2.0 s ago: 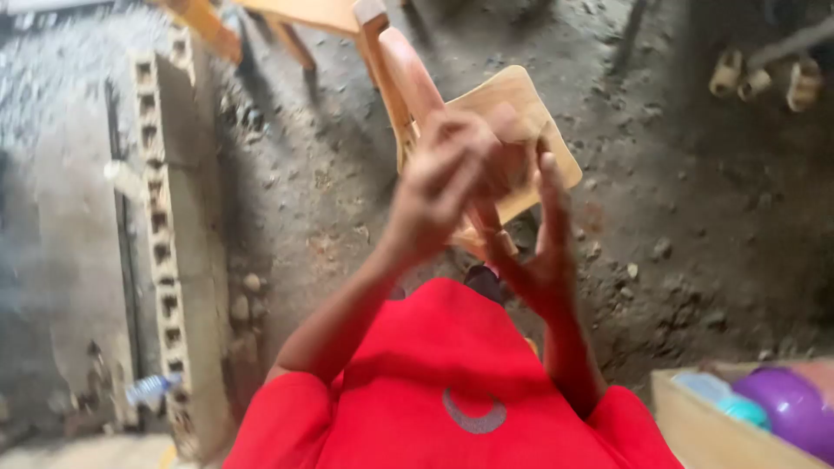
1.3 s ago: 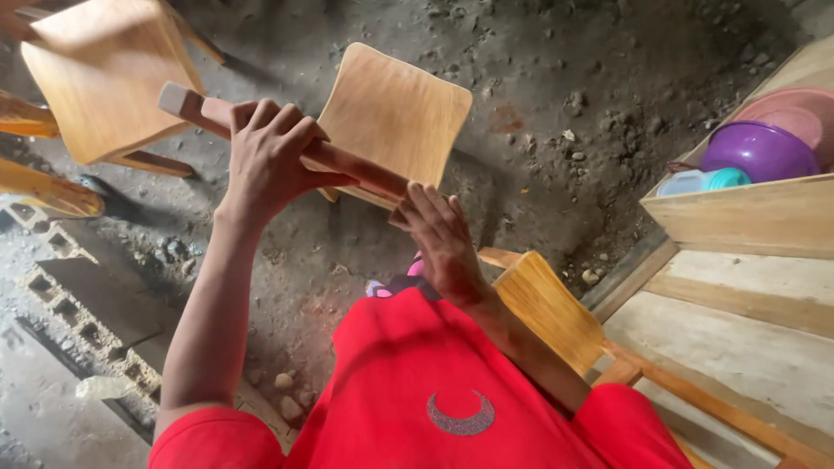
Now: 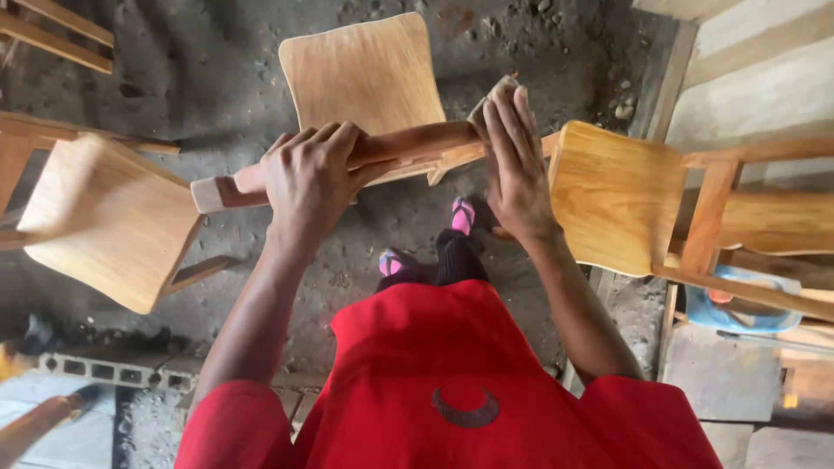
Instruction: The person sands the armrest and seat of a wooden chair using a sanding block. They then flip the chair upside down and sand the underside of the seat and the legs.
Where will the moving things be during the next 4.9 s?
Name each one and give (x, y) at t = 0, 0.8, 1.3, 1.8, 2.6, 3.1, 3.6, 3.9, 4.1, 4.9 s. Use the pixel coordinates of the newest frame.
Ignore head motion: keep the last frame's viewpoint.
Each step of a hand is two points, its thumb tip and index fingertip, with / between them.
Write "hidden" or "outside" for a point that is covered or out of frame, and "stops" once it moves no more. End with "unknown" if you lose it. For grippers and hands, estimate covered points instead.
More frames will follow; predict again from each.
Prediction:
folded sandpaper block: (496, 104) (503, 130) (431, 129) (375, 149) (157, 166) (170, 199) (137, 195) (133, 185) (156, 176) (175, 222)
left hand: (383, 170)/(354, 149) (387, 172)/(356, 153) (301, 193)/(260, 139) (247, 208)/(219, 172) (259, 200)/(255, 178) (210, 188)/(220, 186) (253, 216)/(242, 182) (239, 206)/(240, 186) (246, 202)/(247, 182) (258, 209)/(251, 176)
right hand: (488, 143)/(484, 106) (497, 169)/(487, 135) (422, 164)/(408, 127) (360, 189)/(376, 141) (141, 204)/(132, 173) (158, 239)/(127, 209) (126, 223)/(120, 192) (124, 219)/(126, 187) (151, 211)/(149, 176) (174, 246)/(161, 215)

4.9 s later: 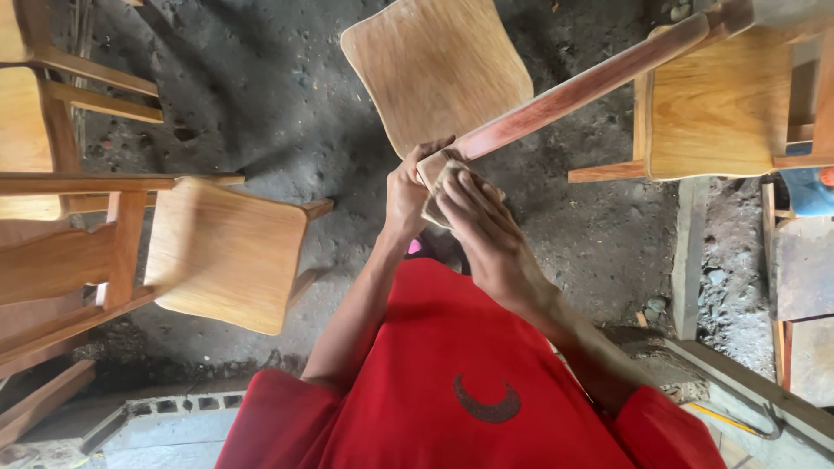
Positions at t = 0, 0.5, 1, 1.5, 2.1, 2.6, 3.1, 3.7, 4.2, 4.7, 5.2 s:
folded sandpaper block: (456, 193) (424, 155) (439, 171) (421, 166) (428, 150) (437, 164) (462, 229) (408, 162) (454, 159) (420, 147) (439, 147)
left hand: (459, 179)/(448, 147) (448, 173)/(441, 155) (444, 172)/(439, 156) (450, 178)/(442, 161) (445, 180)/(434, 171) (445, 168)/(439, 156) (455, 182)/(434, 145) (426, 182)/(422, 170) (467, 186)/(471, 151) (448, 177)/(453, 141) (484, 169)/(483, 143)
right hand: (459, 218)/(440, 189) (425, 187)/(407, 159) (439, 200)/(421, 176) (432, 194)/(412, 171) (426, 187)/(419, 152) (428, 196)/(417, 166) (480, 228)/(469, 207) (570, 168)/(552, 140) (603, 78)/(572, 65) (611, 84)/(580, 61) (593, 99)/(571, 62)

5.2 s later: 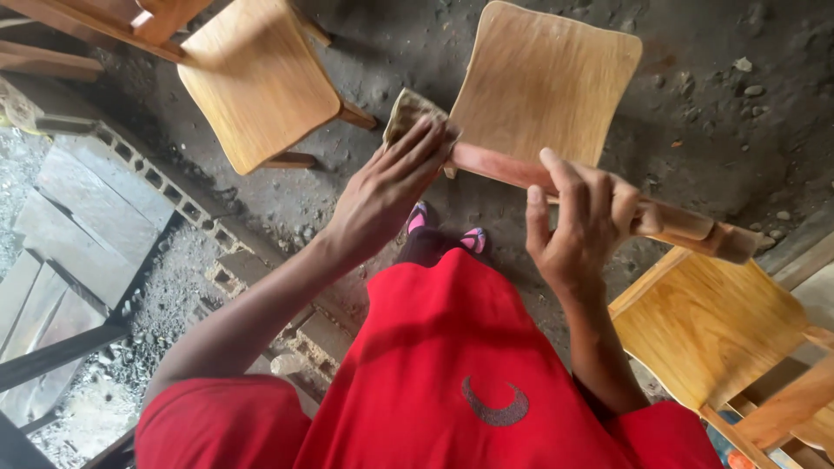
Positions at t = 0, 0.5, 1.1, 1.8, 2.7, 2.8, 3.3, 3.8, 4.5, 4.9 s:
folded sandpaper block: (417, 121) (425, 111) (416, 121) (422, 122) (423, 111) (420, 116) (428, 143) (428, 135) (421, 145) (427, 129)
left hand: (435, 171)/(451, 151) (435, 169)/(453, 140) (430, 153)/(442, 120) (436, 161)/(450, 137) (435, 143)/(448, 127) (437, 159)/(447, 136) (438, 181)/(445, 158) (439, 172)/(442, 145) (434, 187)/(447, 154) (437, 168)/(449, 135)
right hand: (535, 187)/(549, 147) (538, 187)/(550, 155) (542, 189)/(550, 157) (541, 189)/(551, 158) (537, 191)/(551, 154) (532, 193)/(551, 152) (530, 195)/(546, 157) (527, 196)/(547, 156) (523, 197)/(542, 163) (523, 197)/(541, 161)

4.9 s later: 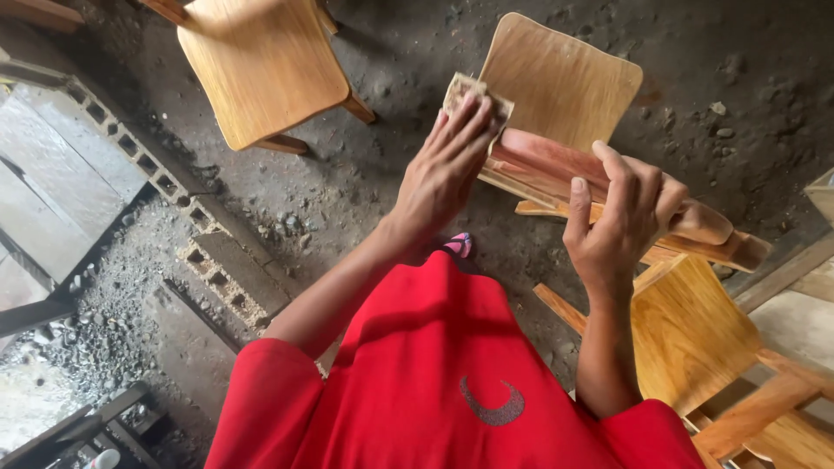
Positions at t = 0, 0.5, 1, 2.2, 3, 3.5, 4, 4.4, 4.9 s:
folded sandpaper block: (477, 107) (423, 95) (471, 112) (468, 111) (465, 99) (475, 120) (480, 118) (557, 128) (502, 138)
left hand: (481, 148)/(498, 116) (433, 149)/(433, 116) (487, 158)/(505, 127) (474, 116)/(474, 125) (458, 138)/(463, 108) (470, 164)/(489, 127) (462, 170)/(470, 140) (477, 149)/(478, 109) (480, 153)/(478, 103)
right hand: (584, 177)/(601, 145) (586, 176)/(601, 145) (584, 177)/(601, 147) (587, 177)/(603, 145) (587, 176)/(605, 141) (587, 175)/(604, 146) (587, 204)/(606, 171) (565, 153)/(604, 109) (501, 158)/(505, 151)

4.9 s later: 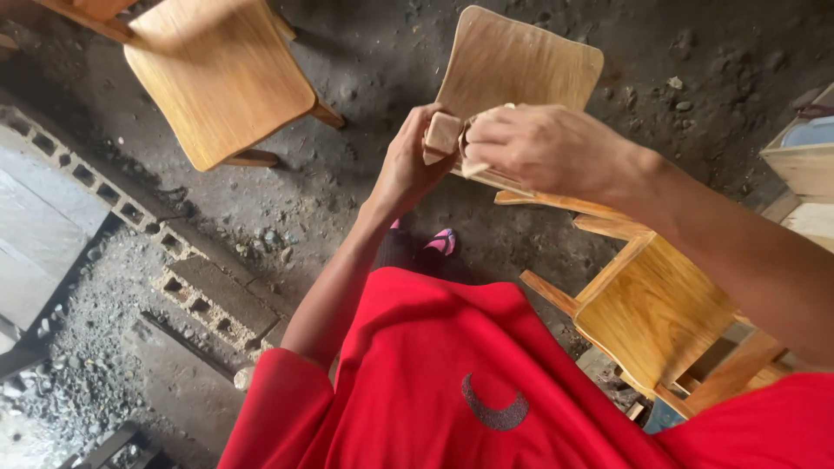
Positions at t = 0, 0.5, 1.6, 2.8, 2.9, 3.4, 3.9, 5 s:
folded sandpaper block: (482, 143) (491, 130) (468, 140) (478, 142) (460, 140) (661, 213) (665, 186) (695, 221)
left hand: (460, 157)/(453, 109) (472, 152)/(462, 115) (458, 156)/(454, 121) (460, 157)/(456, 125) (459, 157)/(454, 121) (457, 156)/(455, 120) (460, 155)/(456, 121) (556, 173)/(560, 153)
right hand: (484, 164)/(486, 156) (497, 148)/(487, 148) (477, 145)/(469, 146) (491, 152)/(485, 151) (474, 146)/(469, 148) (642, 230)/(639, 219) (631, 200)/(638, 182) (675, 234)/(691, 212)

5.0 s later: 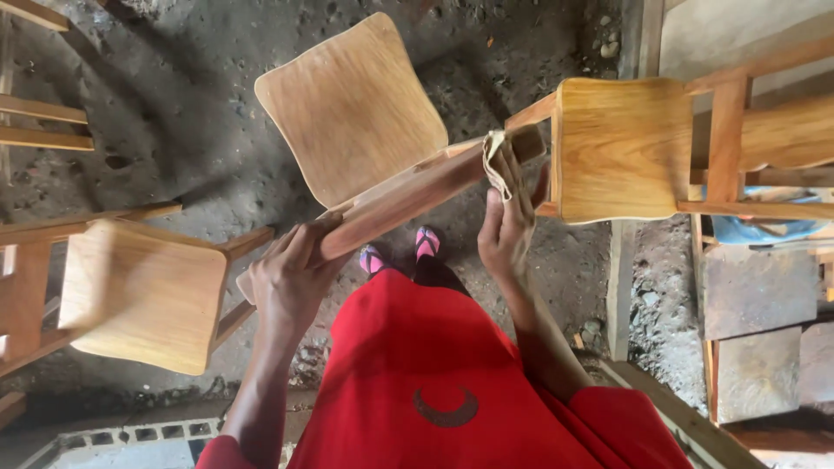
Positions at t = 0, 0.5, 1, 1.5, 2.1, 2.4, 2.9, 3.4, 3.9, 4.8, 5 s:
folded sandpaper block: (499, 163) (504, 175) (637, 131) (522, 162) (520, 169) (521, 164) (573, 152) (579, 180) (495, 149) (463, 171) (361, 234)
left hand: (355, 241)/(340, 229) (359, 243)/(345, 226) (355, 244)/(342, 227) (360, 244)/(346, 227) (356, 247)/(342, 228) (355, 245)/(339, 227) (357, 243)/(343, 225) (359, 245)/(342, 228) (361, 239)/(346, 220) (358, 239)/(343, 223) (338, 253)/(324, 239)
right hand: (494, 187)/(491, 158) (500, 187)/(487, 173) (621, 165)/(608, 145) (530, 171)/(521, 163) (523, 177)/(514, 166) (524, 167)/(513, 159) (572, 180)/(564, 183) (576, 194)/(563, 182) (485, 185)/(479, 150) (443, 205)/(438, 176) (373, 257)/(347, 238)

